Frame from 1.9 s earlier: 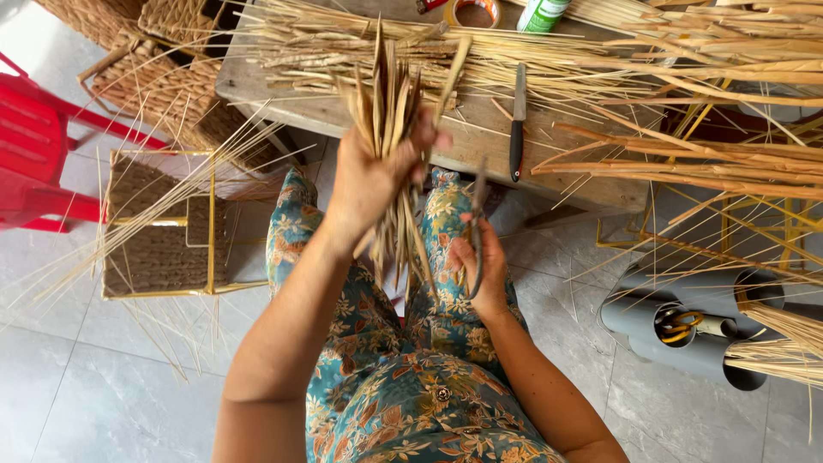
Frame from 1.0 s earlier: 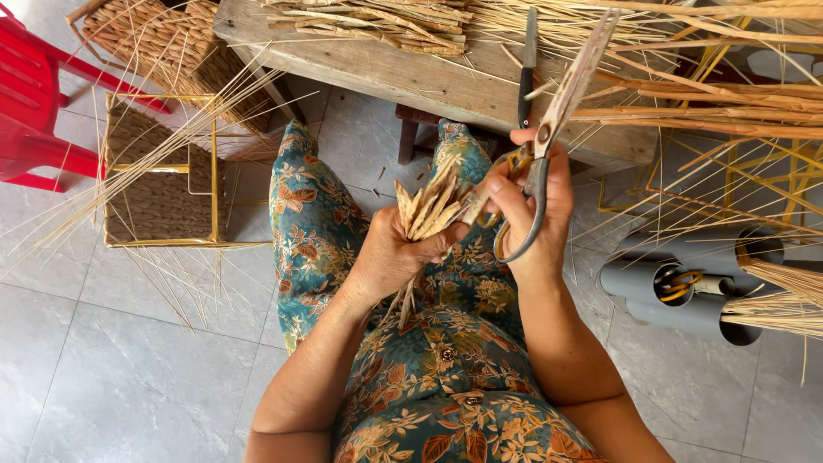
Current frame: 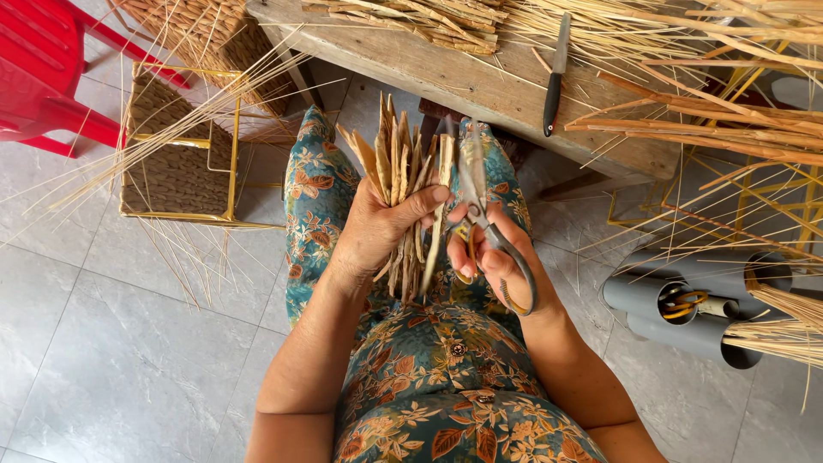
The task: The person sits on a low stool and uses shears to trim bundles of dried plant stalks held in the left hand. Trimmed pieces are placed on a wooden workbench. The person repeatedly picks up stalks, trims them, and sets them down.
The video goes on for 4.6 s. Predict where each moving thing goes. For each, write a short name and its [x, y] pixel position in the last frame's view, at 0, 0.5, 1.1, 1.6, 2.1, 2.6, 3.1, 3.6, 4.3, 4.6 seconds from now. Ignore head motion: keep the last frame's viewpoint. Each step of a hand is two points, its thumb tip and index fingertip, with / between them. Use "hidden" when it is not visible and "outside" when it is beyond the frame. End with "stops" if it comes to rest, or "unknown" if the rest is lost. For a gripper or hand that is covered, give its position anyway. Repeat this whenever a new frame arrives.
bundle of dried stalks: [403, 199] [402, 201] [408, 211] [414, 214] [408, 215] [409, 209] stops
left hand: [443, 195]/[438, 188] [439, 191]/[437, 187] [451, 201]/[447, 192] [455, 208]/[451, 195] [443, 218]/[452, 197] [446, 202]/[447, 184] [452, 201]/[451, 189] [447, 199]/[446, 187] [453, 204]/[454, 194] [453, 201]/[454, 192]
right hand: [496, 258]/[456, 216] [439, 258]/[468, 197] [437, 255]/[470, 200] [444, 257]/[469, 204] [482, 275]/[452, 201] [460, 266]/[457, 201] [455, 258]/[463, 198] [448, 257]/[459, 198] [454, 259]/[460, 205] [455, 253]/[460, 205]

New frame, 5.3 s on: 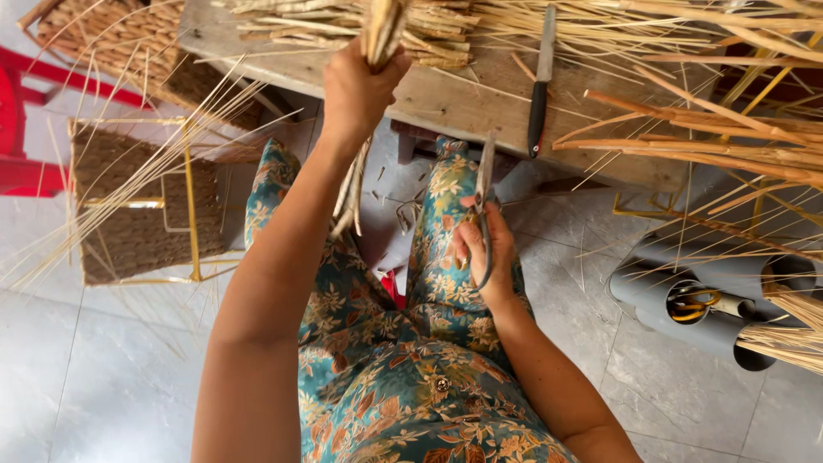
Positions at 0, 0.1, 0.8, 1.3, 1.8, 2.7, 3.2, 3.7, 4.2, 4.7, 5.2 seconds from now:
metal shears: [481, 208] [476, 207] [481, 205] [516, 203] [544, 227] [440, 299] [443, 294] [449, 296] [466, 291] [457, 285] [443, 305]
bundle of dried stalks: [368, 90] [388, 66] [374, 105] [356, 156] [402, 288] [365, 296] [368, 295] [373, 304] [375, 302] [372, 309] [365, 297]
left hand: [405, 59]/[393, 59] [422, 53]/[415, 46] unknown
right hand: [464, 226]/[461, 208] [459, 222]/[459, 204] [462, 221]/[463, 203] [478, 226]/[489, 199] [472, 264]/[517, 218] [410, 338]/[432, 267] [413, 329]/[431, 273] [420, 326]/[433, 276] [433, 325]/[447, 278] [458, 343]/[429, 280] [425, 357]/[430, 279]

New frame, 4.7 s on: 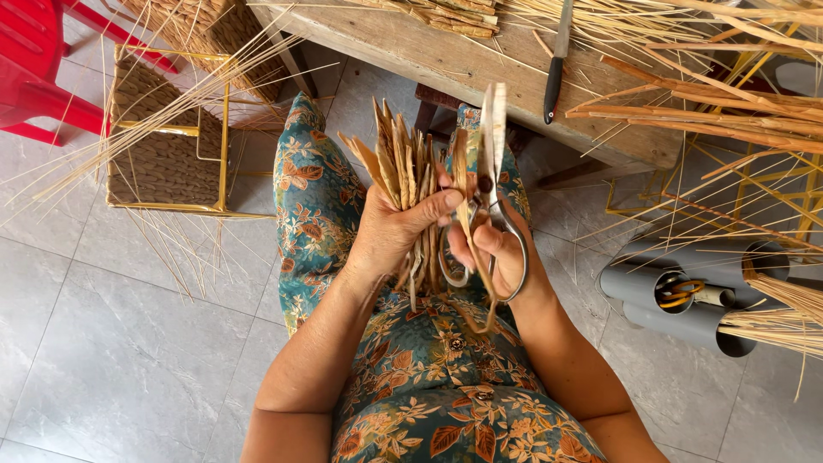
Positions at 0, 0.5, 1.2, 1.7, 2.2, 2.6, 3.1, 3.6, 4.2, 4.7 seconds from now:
metal shears: [487, 190] [471, 212] [471, 218] [471, 213] [498, 177] [491, 169] [490, 164] [489, 170] [579, 136] [553, 154]
bundle of dried stalks: [411, 201] [401, 201] [408, 198] [410, 197] [357, 161] [375, 44] [399, 57] [404, 4] [417, 174] [427, 213]
left hand: [451, 198]/[447, 184] [439, 180]/[431, 162] [445, 185]/[443, 177] [450, 187]/[447, 177] [375, 127]/[378, 128] outside [422, 37]/[424, 33] outside [453, 164]/[460, 140] [465, 216]/[467, 196]
right hand: [487, 237]/[458, 194] [456, 252]/[457, 197] [445, 251]/[458, 198] [447, 245]/[456, 206] [491, 187]/[479, 171] [487, 181]/[474, 168] [483, 178]/[472, 166] [481, 183]/[470, 171] [524, 181]/[553, 127] [496, 193]/[523, 150]

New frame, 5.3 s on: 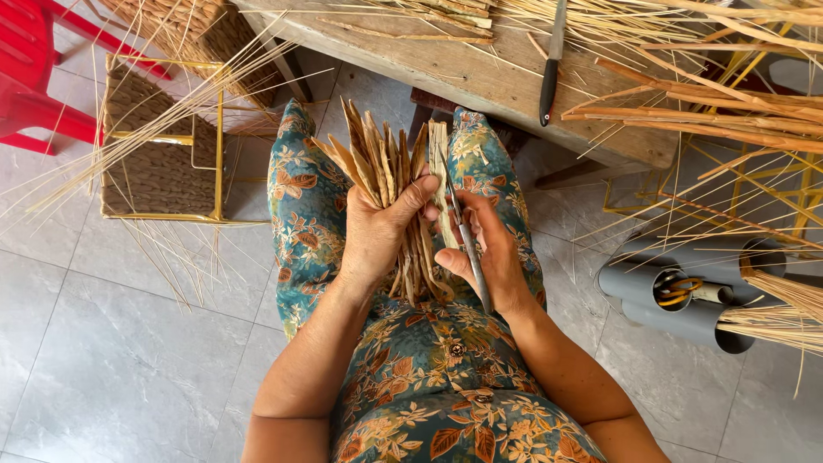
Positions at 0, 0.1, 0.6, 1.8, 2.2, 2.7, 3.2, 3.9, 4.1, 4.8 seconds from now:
metal shears: [459, 219] [456, 216] [462, 219] [492, 199] [481, 216] [475, 218] [480, 200] [501, 180] [499, 179] [554, 160]
bundle of dried stalks: [396, 203] [394, 203] [400, 205] [409, 213] [408, 212] [410, 211] [411, 202] [407, 59] [407, 67] [429, 183]
left hand: [430, 183]/[431, 172] [431, 185]/[432, 176] [438, 189]/[440, 178] [442, 212]/[444, 194] [444, 202]/[442, 190] [448, 203]/[448, 186] [447, 193]/[446, 181] [440, 46]/[430, 35] [440, 56]/[430, 40] [466, 174]/[448, 159]
right hand: [438, 257]/[451, 196] [436, 257]/[450, 197] [439, 255]/[446, 204] [479, 247]/[463, 207] [463, 250]/[462, 201] [458, 248]/[454, 204] [464, 225]/[460, 205] [489, 184]/[481, 178] [485, 187]/[478, 178] [500, 180]/[538, 149]

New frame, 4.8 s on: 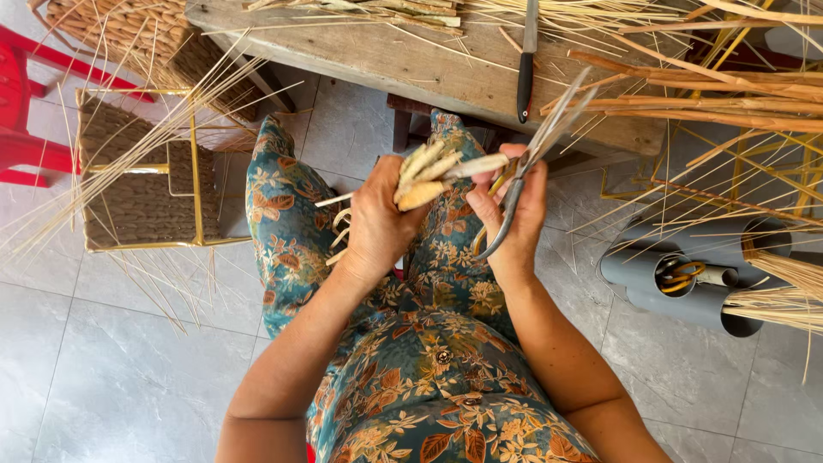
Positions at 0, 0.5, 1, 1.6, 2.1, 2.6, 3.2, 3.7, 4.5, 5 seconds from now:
metal shears: [522, 167] [517, 176] [444, 229] [445, 234] [461, 224] [463, 216] [440, 234] [440, 235] [475, 197] [482, 182]
bundle of dried stalks: [399, 199] [415, 227] [378, 221] [385, 229] [386, 231] [381, 232] [381, 225] [381, 224] [360, 188] [370, 52]
left hand: [435, 187]/[415, 173] [453, 231]/[446, 203] [414, 205]/[414, 197] [426, 213]/[427, 208] [426, 218]/[425, 210] [415, 231]/[417, 209] [412, 210]/[412, 195] [415, 211]/[414, 200] [381, 163]/[388, 156] [393, 35]/[385, 29]
right hand: [470, 191]/[506, 157] [467, 204]/[494, 170] [417, 266]/[430, 208] [417, 266]/[433, 212] [429, 252]/[443, 216] [458, 267]/[436, 225] [420, 268]/[426, 210] [417, 272]/[425, 221] [466, 218]/[454, 196] [471, 192]/[462, 182]

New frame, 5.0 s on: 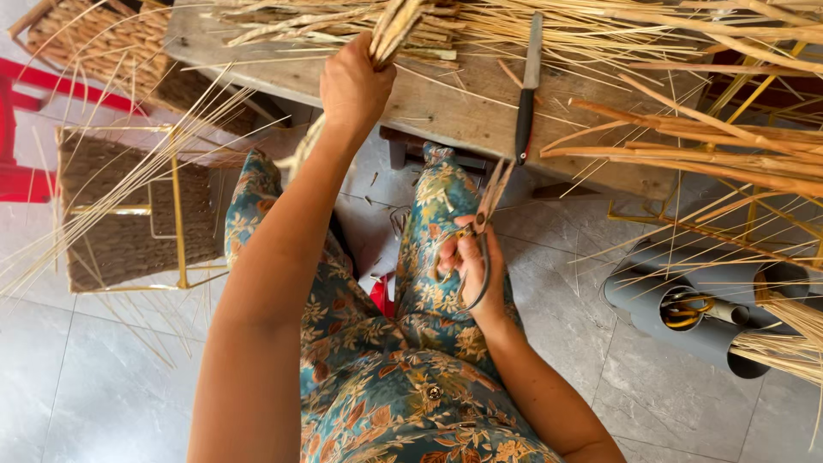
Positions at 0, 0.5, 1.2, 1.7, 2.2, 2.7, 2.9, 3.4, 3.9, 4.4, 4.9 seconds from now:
metal shears: [480, 225] [479, 217] [508, 242] [513, 345] [489, 349] [507, 349] [505, 340] [527, 338] [509, 320] [492, 356] [494, 340]
bundle of dried stalks: [360, 77] [347, 67] [448, 167] [435, 320] [420, 341] [435, 361] [431, 360] [417, 357] [412, 338] [422, 338] [425, 338]
left hand: [384, 58]/[376, 52] [377, 45]/[375, 34] [505, 161]/[505, 137] [483, 319]/[488, 308] [472, 341]/[472, 331] [485, 364]/[485, 338] [483, 367]/[485, 342] [467, 363]/[474, 338] [460, 347]/[464, 319] [469, 339]/[469, 312] [474, 339]/[473, 311]
right hand: [467, 238]/[459, 223] [464, 229]/[458, 214] [493, 257]/[483, 234] [478, 387]/[498, 299] [458, 397]/[477, 305] [466, 395]/[490, 317] [464, 381]/[487, 318] [483, 380]/[491, 321] [480, 367]/[481, 303] [463, 399]/[473, 311] [461, 370]/[476, 308]

